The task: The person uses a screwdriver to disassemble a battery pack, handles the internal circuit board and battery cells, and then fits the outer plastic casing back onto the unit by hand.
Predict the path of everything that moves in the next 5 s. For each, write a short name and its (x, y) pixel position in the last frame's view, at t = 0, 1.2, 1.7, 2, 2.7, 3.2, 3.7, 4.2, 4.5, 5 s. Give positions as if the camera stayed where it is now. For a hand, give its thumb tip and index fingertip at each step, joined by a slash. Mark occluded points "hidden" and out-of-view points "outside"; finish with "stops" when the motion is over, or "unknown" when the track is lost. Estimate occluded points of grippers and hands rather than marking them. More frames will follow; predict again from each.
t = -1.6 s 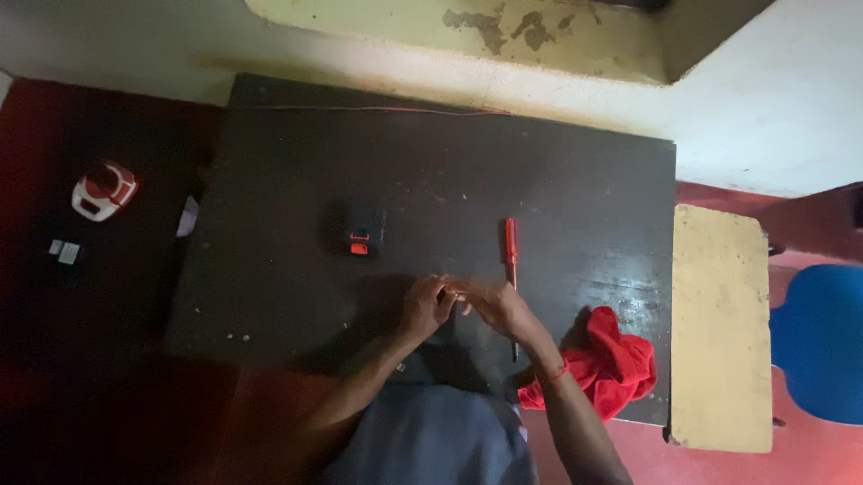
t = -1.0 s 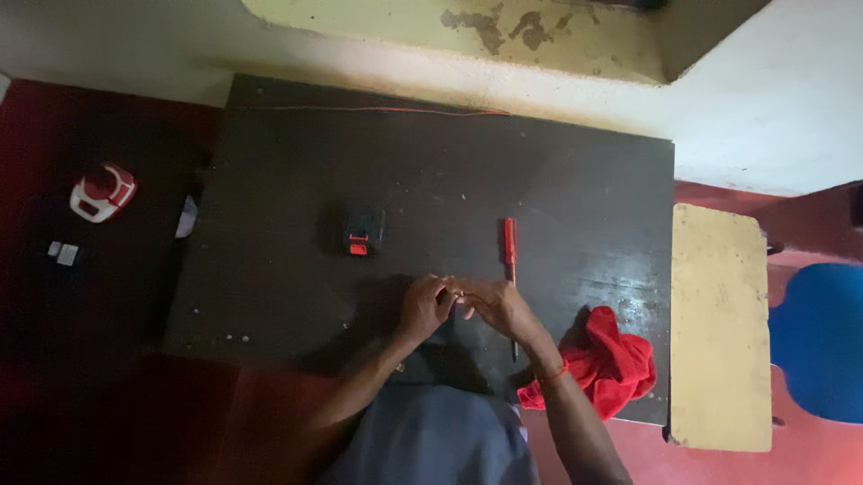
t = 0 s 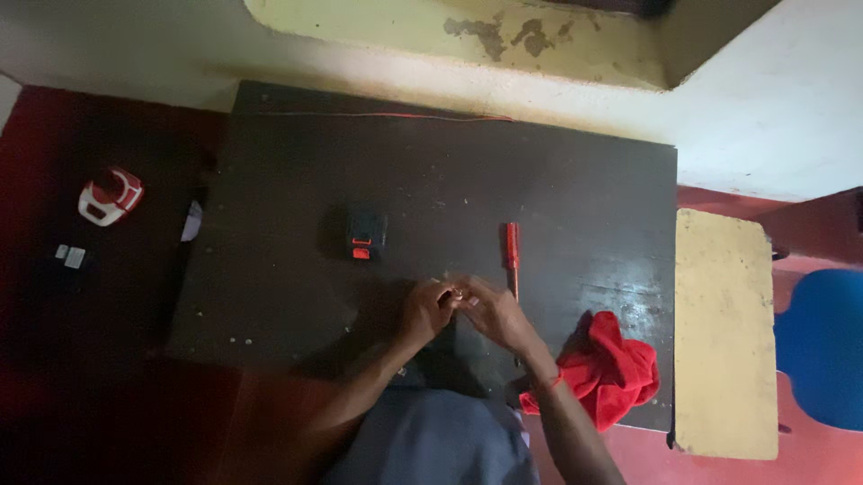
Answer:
small yellow-handled screwdriver: (457, 294) (454, 296) (455, 294) (456, 297) (456, 296) (462, 295) (439, 293) (443, 293) (445, 293) hidden
right hand: (458, 303)/(457, 279) (466, 304)/(454, 291) (459, 299)/(457, 285) (468, 304)/(454, 286) (462, 301)/(454, 288) (475, 295)/(478, 279) (449, 299)/(446, 280) (447, 299)/(444, 281) (452, 302)/(447, 281) (446, 313)/(438, 294)

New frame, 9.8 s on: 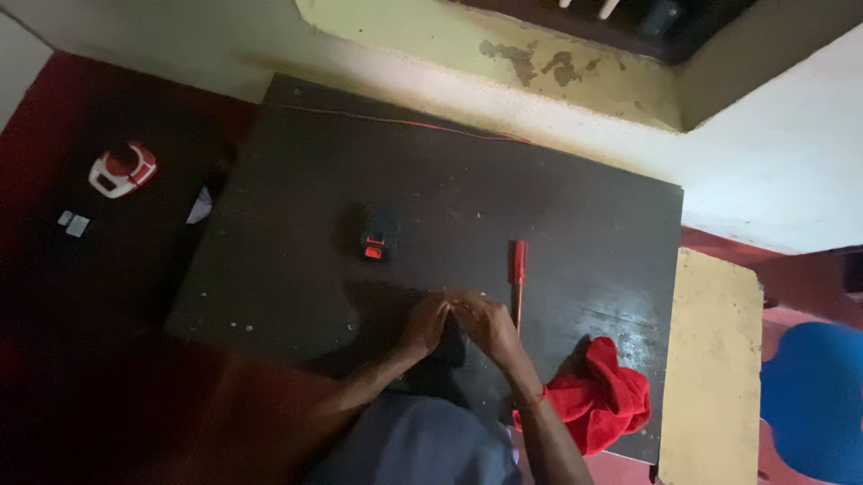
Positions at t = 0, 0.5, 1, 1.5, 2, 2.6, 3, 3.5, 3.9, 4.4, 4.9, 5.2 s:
small yellow-handled screwdriver: (452, 303) (453, 304) (449, 305) (454, 307) hidden hidden hidden (463, 310) (520, 325) (505, 322) (499, 299) (493, 296)
plain black battery pack: (449, 341) (447, 342) (446, 341) (449, 341) (451, 343) (449, 345) (449, 345) (450, 341) (446, 343) (454, 343) (455, 319) (454, 326)
left hand: (445, 307)/(451, 300) (444, 306)/(449, 295) (444, 306)/(449, 303) (445, 309)/(447, 304) (448, 311)/(450, 305) (446, 310)/(446, 307) (445, 312)/(444, 313) (450, 308)/(457, 303) (445, 336)/(423, 315) (459, 363)/(466, 314) (460, 310)/(435, 286) (462, 321)/(446, 289)
right hand: (454, 312)/(449, 293) (447, 315)/(444, 295) (456, 312)/(449, 296) (455, 316)/(452, 303) (454, 315)/(443, 297) (450, 317)/(435, 297) (448, 318)/(437, 298) (465, 313)/(470, 300) (539, 310)/(549, 301) (528, 306)/(535, 299) (520, 296)/(529, 282) (508, 297)/(518, 275)

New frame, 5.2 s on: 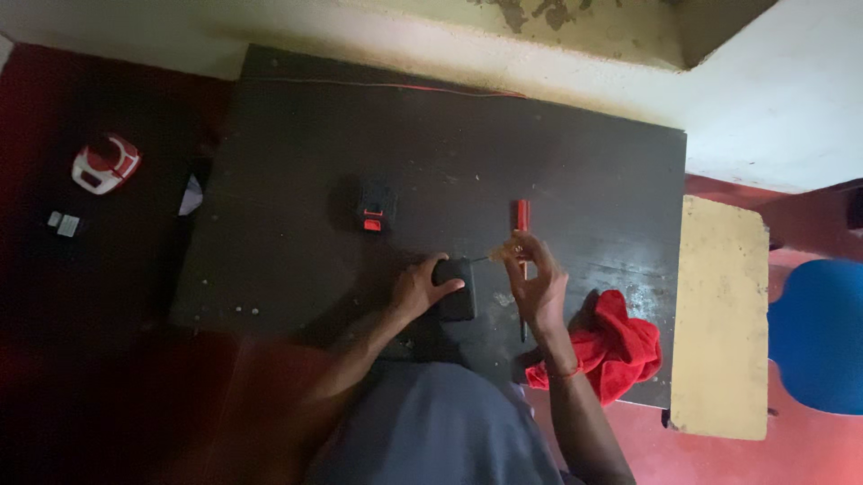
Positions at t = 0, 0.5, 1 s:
left hand: (462, 284)/(443, 254) (467, 273)/(457, 238) (475, 272)/(472, 254)
right hand: (507, 255)/(515, 232) (498, 254)/(505, 234) (489, 256)/(496, 243)

